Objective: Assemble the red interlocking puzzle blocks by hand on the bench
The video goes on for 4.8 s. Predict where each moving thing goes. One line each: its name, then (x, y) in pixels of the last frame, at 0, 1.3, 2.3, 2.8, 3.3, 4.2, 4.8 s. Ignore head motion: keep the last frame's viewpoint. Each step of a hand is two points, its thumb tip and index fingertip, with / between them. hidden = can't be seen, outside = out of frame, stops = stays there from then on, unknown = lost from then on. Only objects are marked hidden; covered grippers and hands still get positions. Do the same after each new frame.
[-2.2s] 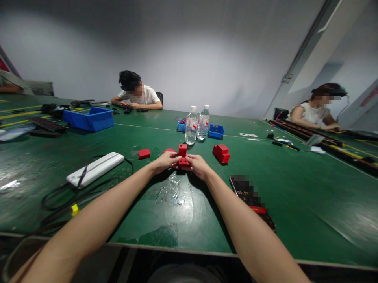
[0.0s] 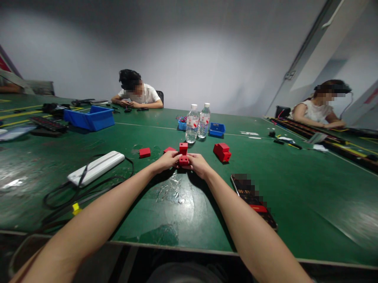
flat red puzzle piece: (169, 149) (169, 149) (169, 149) (169, 149) (169, 149) (175, 150) (181, 151)
left hand: (186, 156)/(185, 158) (184, 155)/(184, 159) (186, 156)/(185, 157) (185, 157)/(185, 158) (186, 158)/(185, 159) (183, 150)/(182, 152) (183, 144)/(189, 151)

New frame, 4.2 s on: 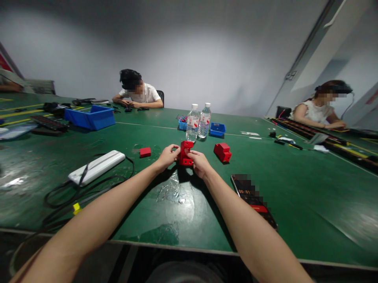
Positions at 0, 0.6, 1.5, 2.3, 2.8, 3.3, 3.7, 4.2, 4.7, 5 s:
large notched red block with holes: (187, 154) (183, 156) (177, 155) stops
flat red puzzle piece: (175, 149) (181, 151) (192, 153) (192, 148) (188, 157) (188, 157) (189, 154) (191, 154) (191, 150) (192, 150)
left hand: (183, 149)/(182, 151) (183, 144)/(189, 151) (179, 142)/(180, 154) stops
right hand: (184, 153)/(185, 152) (183, 152)/(183, 155) (188, 148)/(191, 148) (195, 142)/(194, 146) (191, 148)/(195, 150) (181, 155)/(182, 157) (188, 151)/(189, 150) (188, 148)/(191, 147) (184, 152)/(192, 148) (184, 152)/(191, 149)

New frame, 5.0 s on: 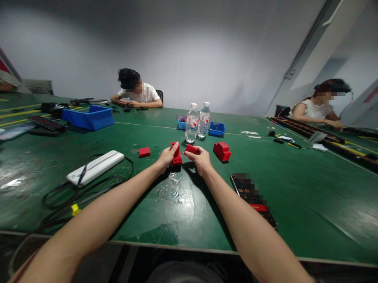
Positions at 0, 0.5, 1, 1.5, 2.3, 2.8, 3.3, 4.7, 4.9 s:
right hand: (184, 152)/(190, 149) (191, 144)/(191, 148) (185, 151)/(189, 149) (184, 152)/(189, 144) (193, 140)/(189, 149) (191, 140)/(190, 153) (186, 145)/(186, 153) stops

